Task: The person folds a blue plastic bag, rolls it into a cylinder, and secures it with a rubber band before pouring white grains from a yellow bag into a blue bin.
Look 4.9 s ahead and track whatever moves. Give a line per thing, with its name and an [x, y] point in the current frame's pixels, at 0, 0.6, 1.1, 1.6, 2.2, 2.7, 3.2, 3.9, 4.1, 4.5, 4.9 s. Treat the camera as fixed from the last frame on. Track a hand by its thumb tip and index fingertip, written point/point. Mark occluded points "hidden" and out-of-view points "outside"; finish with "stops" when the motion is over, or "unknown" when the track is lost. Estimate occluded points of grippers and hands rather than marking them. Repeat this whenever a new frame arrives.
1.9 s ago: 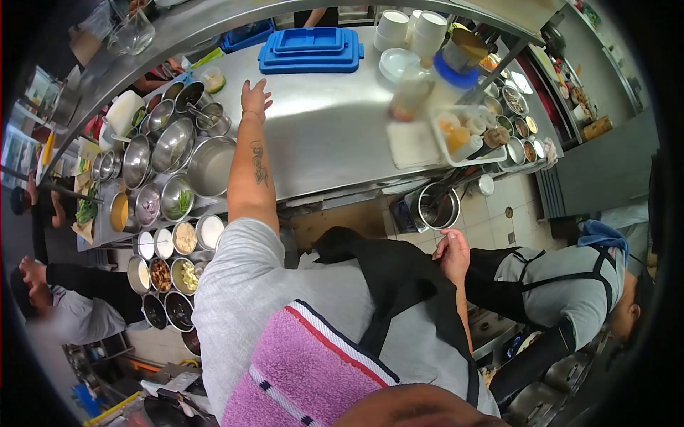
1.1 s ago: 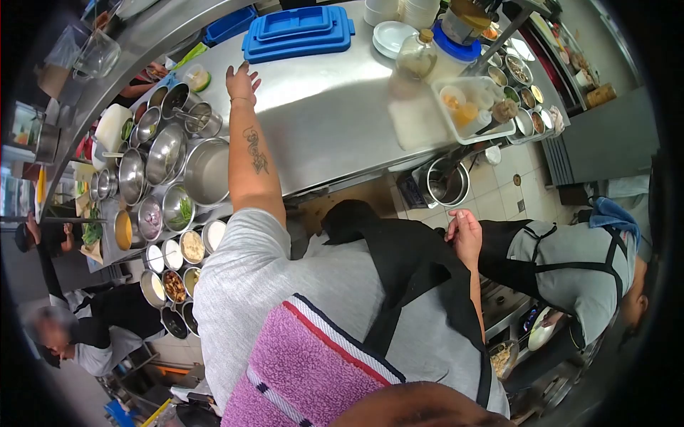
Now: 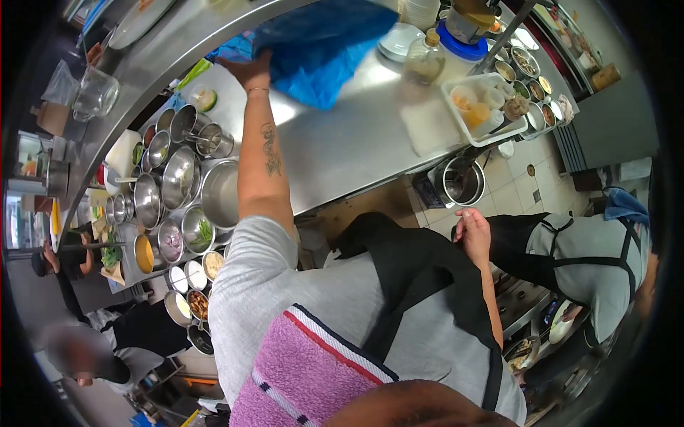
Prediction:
blue printed plastic bag: [315, 51] [341, 147] [369, 191] [397, 225] [413, 199] [444, 204] [384, 121] [373, 223] [381, 201] [395, 209] [401, 203]
left hand: [269, 48]/[223, 59] [356, 161]/[354, 153] [297, 226]/[268, 209] [218, 234]/[207, 223] [379, 326]/[379, 311] [391, 241]/[397, 222] [197, 129]/[195, 107] [217, 228]/[229, 212] [296, 233]/[302, 233] [298, 233]/[296, 232] [318, 238]/[318, 231]
right hand: [466, 211]/[457, 214] [434, 194]/[450, 161] [468, 140]/[465, 128] [536, 129]/[529, 111] [539, 157]/[532, 144] [552, 152]/[543, 145] [515, 155]/[537, 98] [452, 162]/[440, 149] [463, 165]/[450, 162] [480, 168]/[471, 167] [497, 172]/[485, 170]

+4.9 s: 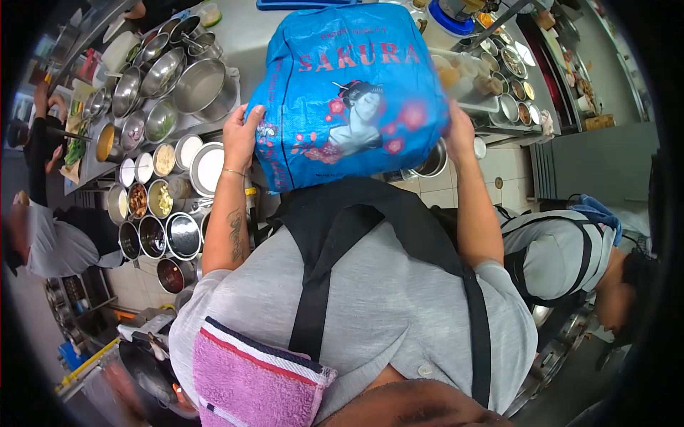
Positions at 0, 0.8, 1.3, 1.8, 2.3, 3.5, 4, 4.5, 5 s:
blue printed plastic bag: [347, 98] [341, 97] [345, 19] [330, 70] [316, 59] [315, 52] [312, 61] [309, 61] [306, 54]
left hand: [263, 111]/[266, 110] [239, 68]/[233, 75] [181, 31]/[187, 24] [271, 112]/[261, 117] [270, 107]/[265, 110] [318, 29]/[313, 19] [313, 30]/[309, 27] [301, 29]/[293, 26] [271, 49]/[270, 46]
right hand: [449, 102]/[438, 100] [433, 84]/[435, 66] [478, 36]/[482, 16] [410, 87]/[411, 77] [250, 51]/[258, 40] [368, 59]/[372, 69] [366, 66]/[372, 75] [333, 61]/[335, 44] [334, 62]/[335, 44]

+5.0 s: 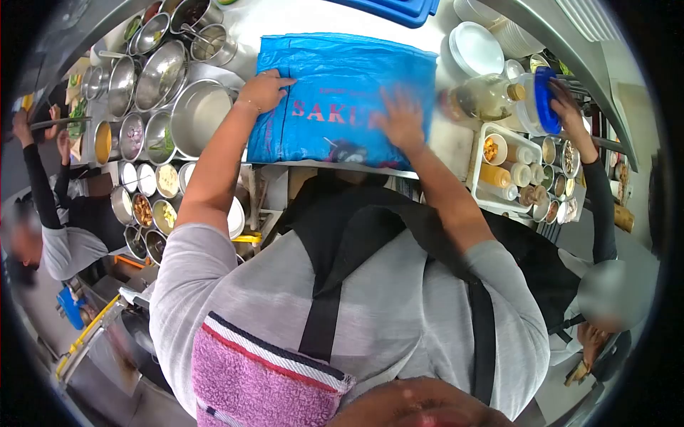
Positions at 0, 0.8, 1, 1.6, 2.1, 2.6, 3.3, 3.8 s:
blue printed plastic bag: [342, 102] [342, 110] [349, 110] [361, 76] [355, 64] [360, 58] [352, 64] [355, 66]
left hand: [295, 93]/[295, 83] [261, 162]/[273, 147] [262, 154]/[282, 139] [263, 61]/[260, 60] [274, 29]/[268, 40] [277, 21]/[282, 26] [288, 30]/[278, 30] [348, 39]/[342, 25]
right hand: [375, 114]/[384, 88] [382, 119]/[386, 92] [384, 118]/[384, 90] [410, 76]/[389, 84] [435, 115]/[422, 100] [416, 96]/[419, 102] [413, 85]/[417, 106] [414, 86]/[433, 88]

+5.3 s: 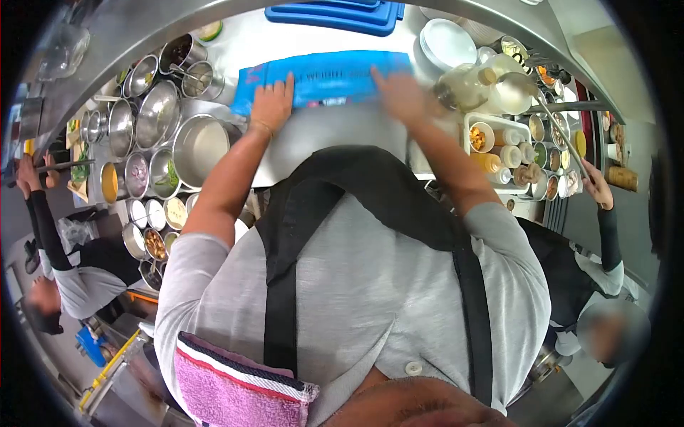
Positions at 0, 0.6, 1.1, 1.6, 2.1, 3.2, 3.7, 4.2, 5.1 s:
blue printed plastic bag: [323, 80] [328, 84] [322, 73] [318, 74] [314, 69] [322, 93] [334, 90] [321, 71] [327, 85]
left hand: [286, 87]/[290, 64] [263, 100]/[267, 90] [264, 66]/[256, 69] [262, 66]/[256, 66] [280, 61]/[280, 54] [301, 54]/[298, 48] [344, 114]/[348, 98] [339, 99]/[330, 100] [322, 43]/[305, 37]
right hand: [387, 88]/[377, 71] [387, 91]/[387, 78] [385, 67]/[396, 72] [382, 65]/[393, 75] [384, 62]/[392, 74] [343, 89]/[357, 95] [343, 82]/[348, 93] [333, 61]/[319, 79] [336, 77]/[349, 82]

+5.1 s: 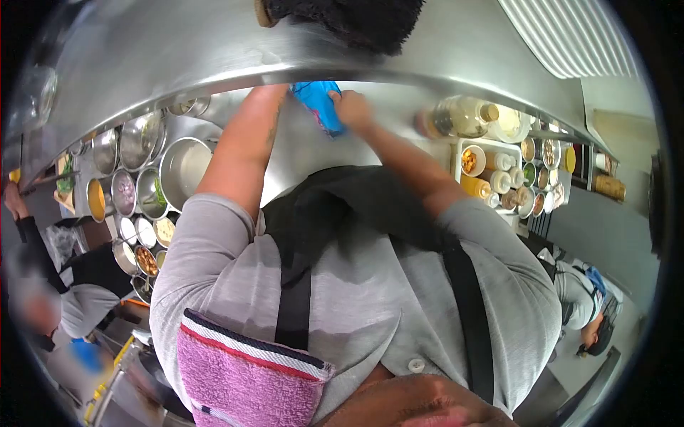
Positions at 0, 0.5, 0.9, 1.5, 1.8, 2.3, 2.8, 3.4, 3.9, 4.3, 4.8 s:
blue printed plastic bag: [318, 104] [342, 117] [345, 104] [374, 148] [406, 181] [436, 260] [442, 310] [462, 357] [464, 357] [495, 333] [548, 285]
left hand: [315, 59]/[297, 50] [333, 96]/[318, 90] [309, 94]/[306, 92] [332, 141]/[323, 136] [373, 170]/[368, 157] [431, 231]/[426, 202] [446, 290]/[453, 271] [474, 351]/[483, 333] [477, 348]/[481, 336] [507, 329]/[508, 321] [556, 276]/[555, 271]
right hand: [329, 96]/[342, 100] [369, 116]/[373, 112] [385, 127]/[404, 99] [423, 169]/[415, 145] [431, 192]/[432, 174] [451, 283]/[457, 275] [448, 336]/[451, 323] [469, 370]/[465, 361] [468, 372]/[467, 362] [498, 342]/[496, 333] [550, 297]/[546, 290]

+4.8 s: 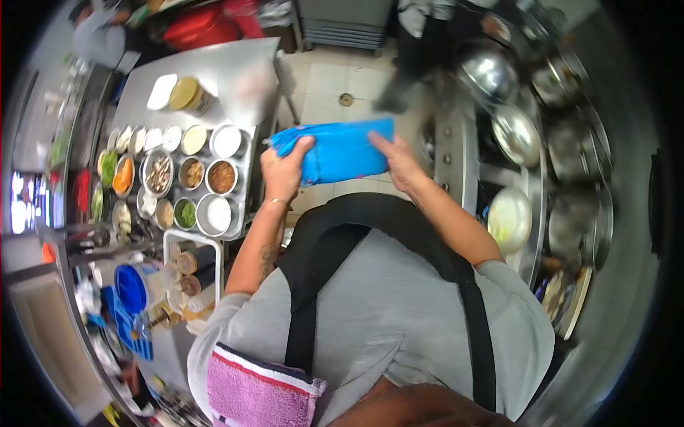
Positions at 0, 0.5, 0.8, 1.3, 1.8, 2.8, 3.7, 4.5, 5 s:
blue printed plastic bag: [337, 151] [317, 40] [306, 11] outside [206, 13] [120, 88] [121, 92] [121, 100] [119, 100]
left hand: [308, 139]/[305, 135] [285, 36]/[286, 40] [278, 12]/[281, 20] [240, 6]/[249, 10] [196, 30]/[206, 31] [140, 71]/[129, 74] [134, 76]/[129, 80] [132, 86]/[125, 90] [130, 89]/[128, 93]
right hand: [371, 133]/[365, 132] [334, 22]/[333, 26] outside outside [197, 2]/[198, 10] [135, 75]/[131, 81] [131, 82]/[130, 82] [129, 90]/[127, 94] [127, 84]/[123, 89]

